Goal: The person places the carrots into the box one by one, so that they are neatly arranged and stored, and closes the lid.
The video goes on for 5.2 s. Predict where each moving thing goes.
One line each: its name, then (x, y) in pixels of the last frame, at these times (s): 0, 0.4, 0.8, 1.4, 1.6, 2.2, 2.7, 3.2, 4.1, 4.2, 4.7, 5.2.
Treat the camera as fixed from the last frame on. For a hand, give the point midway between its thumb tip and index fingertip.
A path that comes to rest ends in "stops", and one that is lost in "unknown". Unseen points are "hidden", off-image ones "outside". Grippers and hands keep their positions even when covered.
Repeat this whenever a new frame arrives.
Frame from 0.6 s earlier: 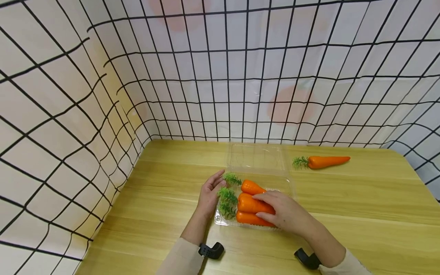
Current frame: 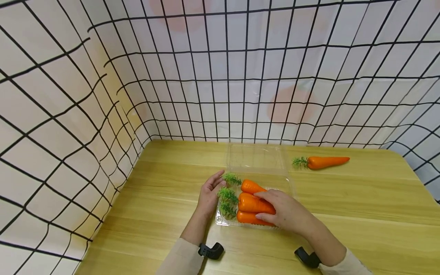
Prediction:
orange toy carrot: (325, 162) (325, 162) (325, 162) (325, 162) (325, 162) (324, 162) (321, 162) (321, 162) (315, 156) (312, 155) (303, 155) (293, 159)
right hand: (257, 205) (258, 203) (268, 192) (299, 169) (307, 165) (323, 159) (324, 160) (324, 164) (318, 157) (317, 157) (308, 158) (299, 163)

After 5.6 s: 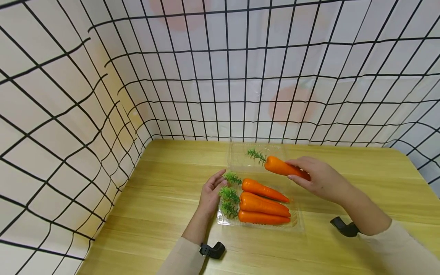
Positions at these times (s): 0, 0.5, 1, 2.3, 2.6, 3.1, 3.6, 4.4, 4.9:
orange toy carrot: (261, 204) (261, 204) (261, 204) (261, 204) (261, 204) (261, 204) (261, 204) (264, 199) (265, 191)
orange toy carrot: (284, 168) (272, 181) (262, 187) (262, 191) (262, 191) (262, 191) (262, 191) (265, 185) (265, 179)
clear plastic box with hinged lid: (259, 186) (259, 186) (259, 186) (259, 186) (259, 186) (260, 187) (260, 185) (262, 174) (263, 167)
left hand: (229, 174) (229, 174) (229, 174) (227, 174) (225, 171) (228, 171) (229, 171) (230, 165) (232, 160)
right hand: (290, 171) (277, 182) (267, 189) (276, 183) (291, 170) (294, 176) (294, 176) (295, 169) (295, 162)

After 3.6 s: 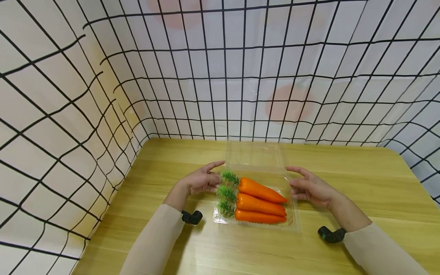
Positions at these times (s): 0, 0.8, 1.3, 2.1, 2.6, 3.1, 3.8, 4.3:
orange toy carrot: (258, 205) (260, 198) (261, 190) (262, 184) stops
orange toy carrot: (259, 190) (262, 184) (262, 178) (262, 172) stops
clear plastic box with hinged lid: (256, 184) (259, 173) (260, 166) (262, 164) (262, 167) (262, 172) stops
left hand: (226, 171) (227, 164) (229, 159) (230, 155) (230, 153) (230, 154) stops
right hand: (290, 174) (291, 168) (291, 161) (293, 157) (293, 157) (294, 158) (298, 156) (302, 165)

